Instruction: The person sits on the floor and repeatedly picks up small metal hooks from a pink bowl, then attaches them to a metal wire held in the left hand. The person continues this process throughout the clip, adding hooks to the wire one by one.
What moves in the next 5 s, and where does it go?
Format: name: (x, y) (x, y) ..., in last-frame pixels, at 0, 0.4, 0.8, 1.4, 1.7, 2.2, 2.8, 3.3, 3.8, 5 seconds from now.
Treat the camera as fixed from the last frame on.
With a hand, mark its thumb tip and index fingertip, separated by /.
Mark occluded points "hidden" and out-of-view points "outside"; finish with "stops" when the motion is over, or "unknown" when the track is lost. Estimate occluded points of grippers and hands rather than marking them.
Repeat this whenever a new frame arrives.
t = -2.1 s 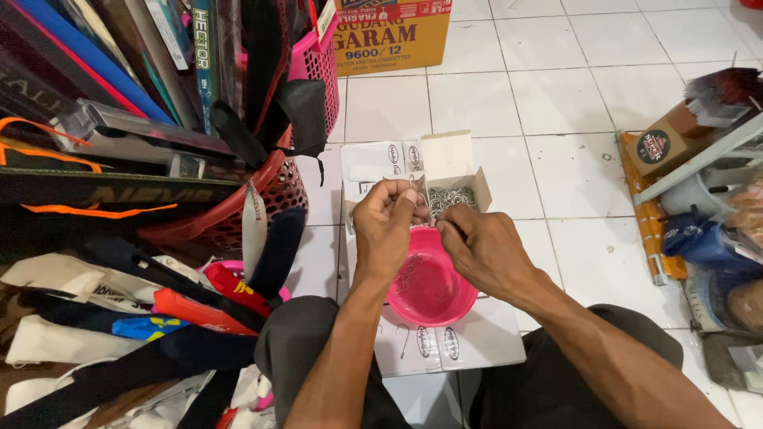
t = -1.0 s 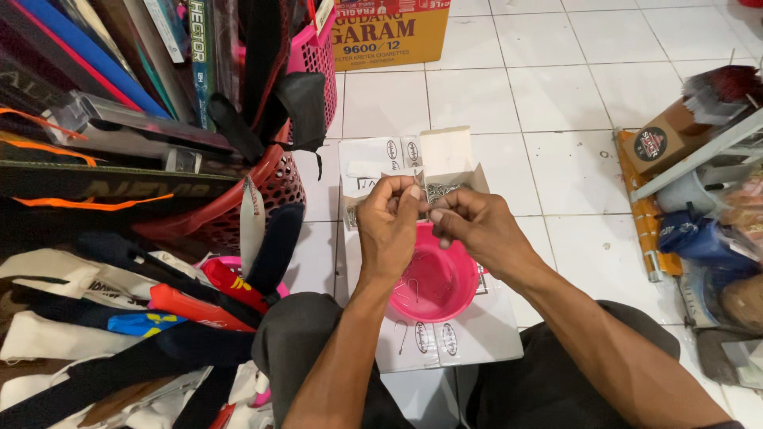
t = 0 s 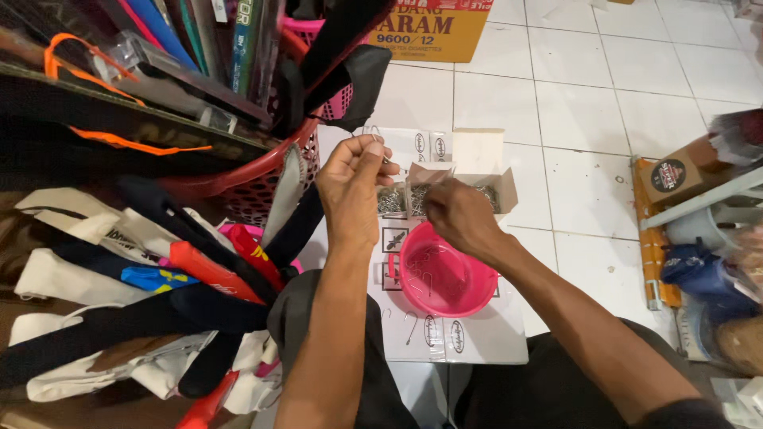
metal wire with hooks: (380, 141) (381, 144) (395, 145) (409, 153) (424, 163) (475, 210) (482, 211) (472, 184) (479, 188) (402, 146)
small metal hook: hidden hidden hidden hidden (436, 246) (484, 213) (488, 217) (474, 199) (483, 198) hidden
left hand: (378, 148)/(381, 143) (377, 147)/(381, 143) (391, 151)/(395, 147) (403, 158)/(408, 156) (421, 169)/(426, 166) (476, 210)/(478, 207) (483, 213)/(484, 211) (467, 187)/(471, 184) (475, 191)/(477, 185) (399, 152)/(403, 147)
right hand: (427, 208)/(423, 204) (405, 213)/(405, 200) (429, 282)/(422, 276) (444, 276)/(443, 274) (459, 261)/(438, 247) (494, 209)/(486, 201) (493, 208)/(488, 199) (478, 207)/(478, 200) (488, 201)/(483, 201) (471, 206)/(471, 206)

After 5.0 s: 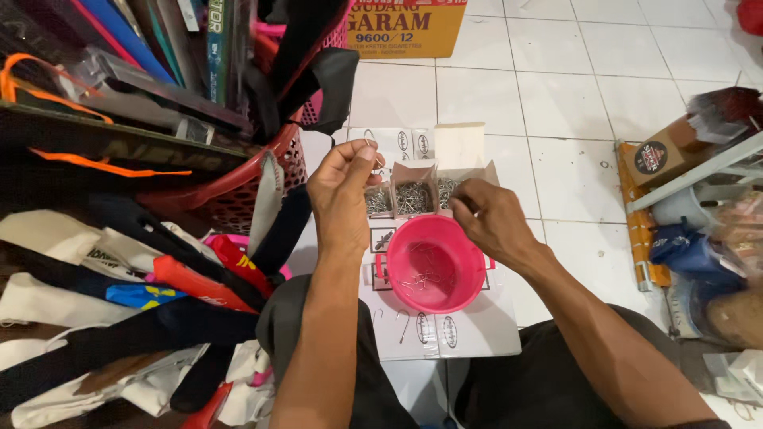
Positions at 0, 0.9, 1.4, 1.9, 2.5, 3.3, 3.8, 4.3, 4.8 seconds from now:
metal wire with hooks: (374, 147) (385, 153) (393, 159) (403, 165) (417, 171) (436, 185) (452, 199) (457, 204) (452, 192)
small metal hook: hidden hidden hidden hidden hidden (444, 216) (459, 206) (461, 200) (451, 203)
left hand: (372, 152)/(375, 147) (381, 157)/(385, 153) (390, 164)/(394, 160) (398, 171)/(404, 166) (411, 177)/(419, 173) (430, 189)/(437, 187) (449, 205)/(456, 202) (456, 207)/(459, 205) (449, 194)/(452, 190)
right hand: (450, 201)/(451, 201) (422, 269)/(413, 261) (420, 271)/(428, 276) (420, 273)/(427, 275) (439, 268)/(432, 259) (459, 224)/(444, 223) (465, 206)/(455, 197) (465, 195)/(463, 183) (451, 205)/(452, 199)

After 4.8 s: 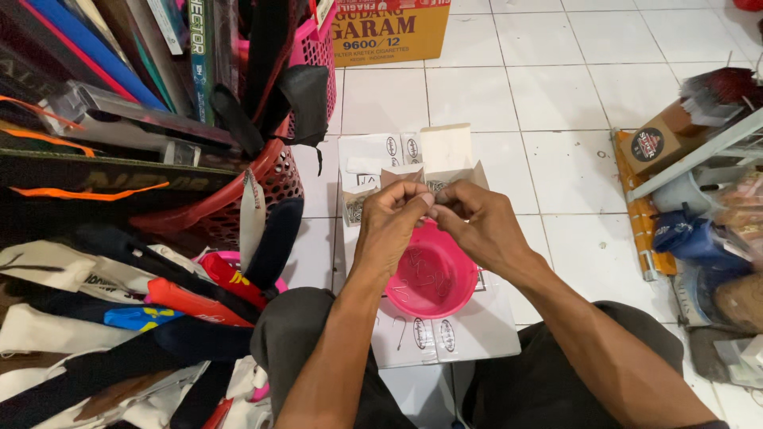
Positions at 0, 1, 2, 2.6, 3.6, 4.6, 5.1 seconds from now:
metal wire with hooks: (433, 197) (429, 193) (358, 166) (357, 166) (377, 177) (428, 208) (429, 209)
left hand: (429, 198)/(433, 195) (423, 200)/(430, 199) (355, 171)/(360, 168) (351, 172)/(357, 170) (373, 179)/(379, 178) (425, 208)/(431, 204) (428, 205)/(432, 203)
right hand: (433, 210)/(434, 203) (437, 205)/(439, 205) (374, 217)/(381, 220) (378, 218)/(381, 217) (418, 282)/(420, 283) (436, 234)/(432, 228) (439, 221)/(432, 214)

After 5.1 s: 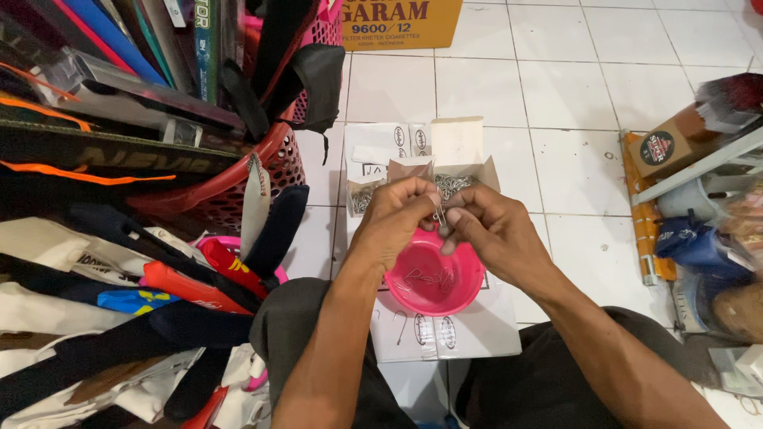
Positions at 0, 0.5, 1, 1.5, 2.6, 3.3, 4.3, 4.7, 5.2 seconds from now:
metal wire with hooks: (439, 203) (440, 190) (445, 190) (441, 188) (452, 186) (335, 142) (359, 150) (366, 153) (433, 197)
small metal hook: (444, 216) (450, 202) (453, 199) (450, 201) (455, 197) hidden hidden hidden hidden
left hand: (438, 198)/(442, 197) (439, 194)/(443, 191) (442, 194)/(446, 188) (441, 191)/(445, 190) (449, 188)/(451, 183) (334, 148)/(337, 143) (356, 153)/(360, 149) (363, 158)/(367, 155) (428, 198)/(435, 198)
right hand: (449, 216)/(442, 208) (462, 203)/(458, 202) (462, 205)/(457, 202) (459, 204)/(458, 201) (459, 198)/(461, 201) (409, 215)/(407, 212) (410, 277)/(418, 279) (426, 272)/(421, 266) (445, 221)/(436, 216)

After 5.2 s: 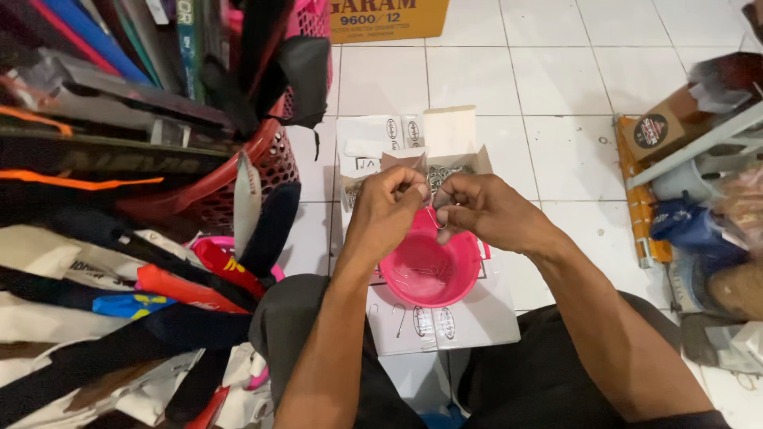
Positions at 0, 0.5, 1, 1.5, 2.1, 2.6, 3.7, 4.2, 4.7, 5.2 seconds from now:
metal wire with hooks: (427, 189) (431, 180) (429, 175) (432, 175) (435, 172) (423, 165) (337, 141) (349, 147) (375, 154) (428, 194)
small metal hook: (435, 212) (455, 171) (434, 184) (435, 188) (439, 182) (435, 191) hidden hidden hidden hidden
left hand: (421, 191)/(429, 190) (425, 180)/(432, 176) (427, 177)/(432, 173) (427, 179)/(434, 175) (429, 176)/(437, 170) (414, 169)/(421, 165) (333, 145)/(338, 141) (344, 149)/(349, 146) (372, 158)/(378, 155) (421, 197)/(431, 195)
right hand: (440, 213)/(431, 208) (460, 166)/(452, 168) (437, 186)/(435, 179) (437, 192)/(437, 191) (445, 186)/(445, 182) (439, 192)/(437, 183) (381, 216)/(381, 217) (402, 274)/(409, 273) (433, 275)/(437, 277) (439, 210)/(429, 206)

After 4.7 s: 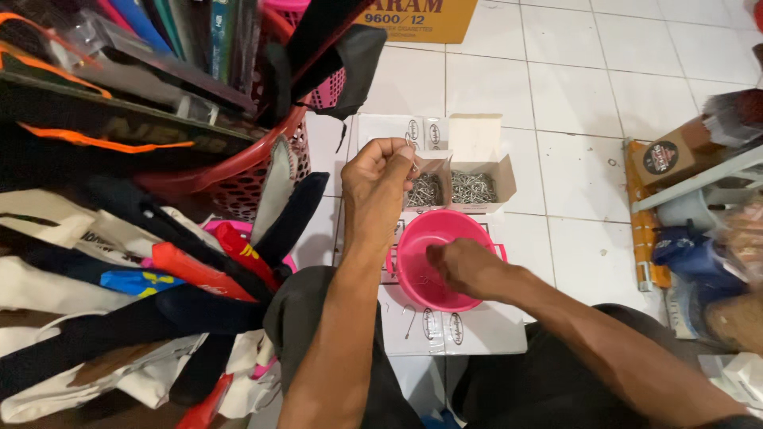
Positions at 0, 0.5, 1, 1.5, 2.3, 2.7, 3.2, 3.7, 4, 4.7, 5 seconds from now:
metal wire with hooks: (412, 151) (459, 197) (471, 196) (472, 191) (482, 186) (481, 188) (469, 182) (376, 137) (376, 139) (418, 151) (422, 156)
small metal hook: hidden (466, 209) (475, 203) (477, 199) (482, 197) (483, 197) (476, 201) hidden hidden hidden hidden
left hand: (410, 155)/(415, 153) (453, 199)/(462, 197) (466, 196)/(470, 191) (466, 193)/(474, 191) (475, 188)/(483, 186) (476, 191)/(484, 191) (464, 184)/(471, 181) (372, 142)/(374, 140) (374, 142)/(377, 142) (415, 163)/(420, 161) (416, 162)/(423, 161)
right hand: (445, 279)/(448, 281) (471, 213)/(462, 208) (484, 201)/(477, 201) (480, 203)/(473, 201) (486, 200)/(483, 202) (486, 202)/(484, 204) (482, 206)/(479, 206) (400, 204)/(402, 206) (393, 202)/(395, 198) (429, 287)/(436, 295) (428, 293)/(438, 295)

